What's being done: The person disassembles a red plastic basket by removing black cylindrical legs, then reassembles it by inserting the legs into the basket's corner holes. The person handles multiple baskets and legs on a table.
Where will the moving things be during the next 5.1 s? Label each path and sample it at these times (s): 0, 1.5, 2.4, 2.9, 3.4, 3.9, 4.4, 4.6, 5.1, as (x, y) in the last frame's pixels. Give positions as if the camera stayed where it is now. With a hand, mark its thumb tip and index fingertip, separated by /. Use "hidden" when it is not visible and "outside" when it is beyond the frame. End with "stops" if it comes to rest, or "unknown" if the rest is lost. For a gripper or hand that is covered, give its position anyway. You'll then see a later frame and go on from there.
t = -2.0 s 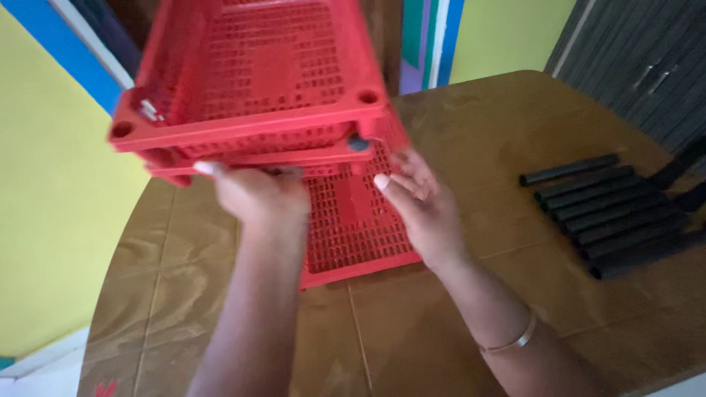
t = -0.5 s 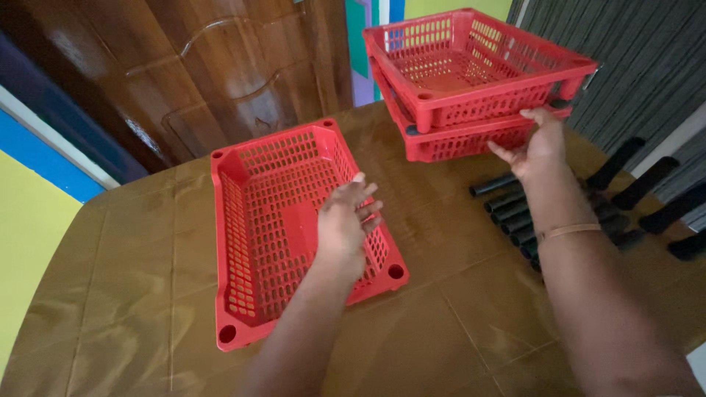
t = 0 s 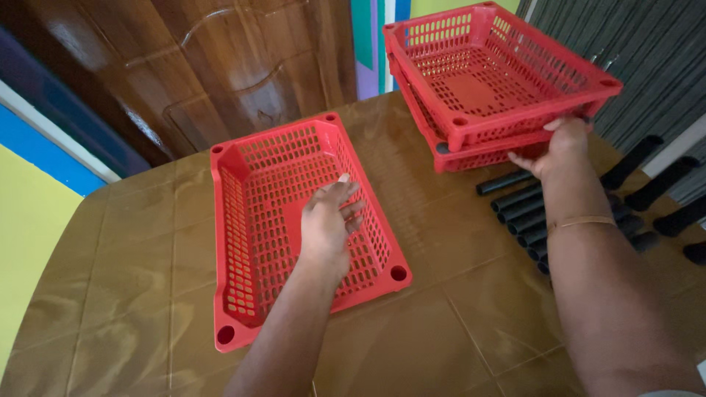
red plastic basket: (302, 226) (313, 216) (330, 192) (326, 184) (330, 192) (328, 195) (329, 195) (328, 195) (319, 194)
black flared plastic leg: (696, 253) (696, 253) (696, 253) (696, 253) (696, 253) (696, 253) (696, 253) outside (528, 202)
left hand: (342, 180)/(348, 184) (239, 227)/(235, 223) (238, 217)/(259, 210) (325, 203)/(313, 197) (407, 247)/(392, 236) (404, 242)/(384, 234) (408, 242)/(387, 232) (409, 241)/(387, 232) (400, 241)/(383, 233)
right hand: (550, 124)/(543, 112) (378, 209)/(378, 189) (424, 202)/(410, 172) (408, 193)/(409, 168) (419, 198)/(418, 193) outside outside outside (517, 193)/(525, 162)

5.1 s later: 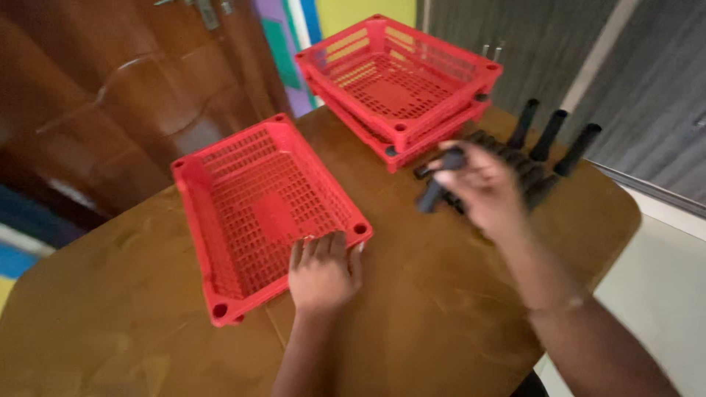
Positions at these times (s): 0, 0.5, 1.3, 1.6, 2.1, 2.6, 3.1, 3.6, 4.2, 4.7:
red plastic basket: (270, 213) (260, 203) (261, 199) (262, 199) (258, 200) (250, 189) (252, 193) stops
black flared plastic leg: (439, 181) (355, 194) (368, 194) (367, 204) (363, 211) (344, 227) stops
left hand: (357, 243)/(339, 239) (342, 238)/(319, 230) (335, 237)/(321, 227) (334, 237)/(322, 225) (322, 237)/(315, 223) (305, 223)/(294, 210) (308, 226)/(300, 213) (312, 228)/(300, 213) (318, 226)/(304, 212) (324, 236)/(326, 199)
right hand: (446, 179)/(447, 151) (362, 186)/(368, 163) (378, 189)/(374, 166) (372, 193)/(368, 179) (363, 203)/(358, 191) (337, 225)/(334, 214) (341, 225)/(334, 205) (341, 227)/(333, 207) (341, 228)/(333, 214) (343, 227)/(336, 214)

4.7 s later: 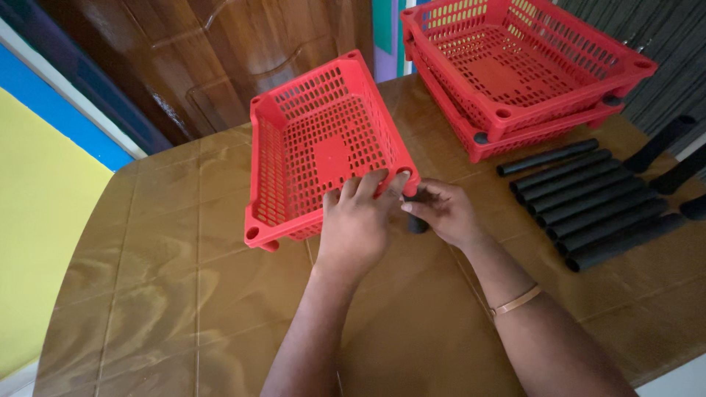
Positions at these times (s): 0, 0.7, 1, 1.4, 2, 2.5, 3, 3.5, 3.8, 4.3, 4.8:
left hand: (390, 211)/(402, 173) (392, 210)/(407, 165) (397, 203)/(412, 165) (399, 201)/(413, 167) (406, 207)/(423, 170) (408, 209)/(423, 172) (409, 211)/(421, 173) (404, 209)/(419, 171) (398, 208)/(410, 166) (383, 200)/(381, 182) (341, 207)/(324, 224)
right hand: (407, 207)/(402, 191) (402, 215)/(398, 204) (407, 215)/(400, 202) (407, 216)/(403, 206) (412, 214)/(404, 199) (413, 212)/(404, 198) (413, 216)/(404, 201) (411, 213)/(402, 196) (406, 212)/(399, 198) (401, 206)/(399, 193) (402, 211)/(406, 191)

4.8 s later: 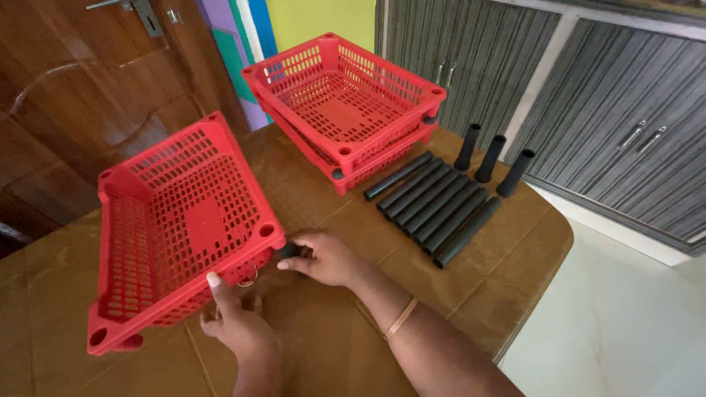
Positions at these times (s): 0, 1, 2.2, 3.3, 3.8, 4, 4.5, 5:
red plastic basket: (190, 229) (178, 232) (185, 243) (190, 236) (192, 240) (189, 245) stops
black flared plastic leg: (290, 254) (278, 276) (146, 376) (140, 371) (110, 369) (147, 379) (145, 384) (143, 384)
left hand: (213, 284)/(205, 305) (208, 261)/(196, 259) (54, 318)/(82, 288) (124, 305)/(81, 286) (187, 280)/(162, 272) (257, 273)/(221, 256) (250, 271)/(229, 255) (253, 270)/(230, 256)
right hand: (281, 267)/(282, 245) (273, 294)/(273, 267) (299, 223)/(305, 214) (313, 214)/(320, 197) (309, 227)/(318, 197) (307, 226)/(315, 200) (446, 172)/(431, 171) (507, 171)/(544, 160)

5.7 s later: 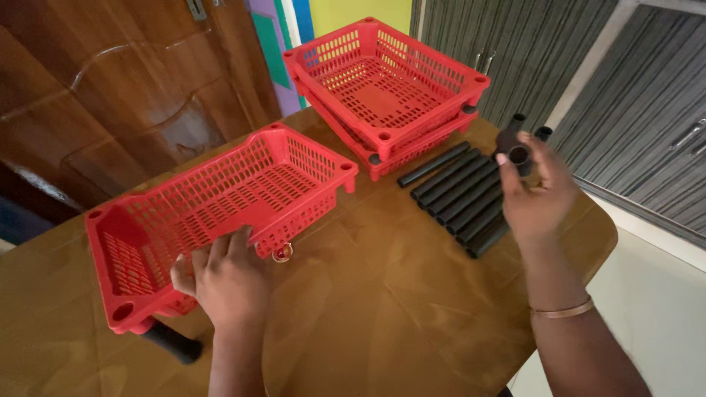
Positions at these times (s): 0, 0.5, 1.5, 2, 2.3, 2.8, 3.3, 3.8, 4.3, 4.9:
black flared plastic leg: (171, 341) (165, 339) (162, 342) stops
black flared plastic leg: (514, 150) (465, 168) (396, 229) stops
black flared plastic leg: (542, 136) (542, 136) (542, 136) (539, 146) (526, 144) (412, 209) (400, 213) (392, 215) (400, 209) (398, 215)
left hand: (251, 247)/(245, 233) (251, 246)/(240, 233) (269, 248)/(251, 234) (270, 245)/(250, 231) (271, 246)/(250, 232) (274, 246)/(252, 233) (278, 241)/(254, 228) (285, 236)/(256, 215) (273, 223)/(238, 207) (398, 237)/(388, 218)
right hand: (504, 157)/(524, 138) (459, 177)/(469, 161) (535, 140)/(580, 127) (529, 150)/(540, 133) (524, 149)/(534, 130) (437, 201)/(423, 187) (417, 211)/(409, 182) (421, 209)/(416, 177) (423, 207)/(428, 172) (413, 226)/(406, 202)

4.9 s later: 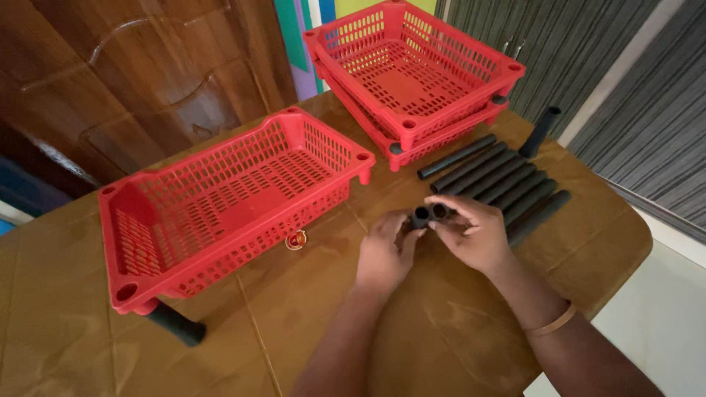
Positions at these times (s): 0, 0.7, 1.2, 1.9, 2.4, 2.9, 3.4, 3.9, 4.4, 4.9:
black flared plastic leg: (416, 219) (414, 233) (417, 236) (408, 225) stops
black flared plastic leg: (439, 212) (427, 222) (428, 223) (426, 225) (425, 225) (426, 225) (426, 227) stops
left hand: (420, 232)/(412, 213) (410, 239)/(411, 214) (408, 242)/(413, 217) (400, 239)/(410, 215) (401, 241)/(409, 215) stops
right hand: (437, 221)/(431, 196) (421, 241)/(421, 218) (419, 248)/(421, 222) stops

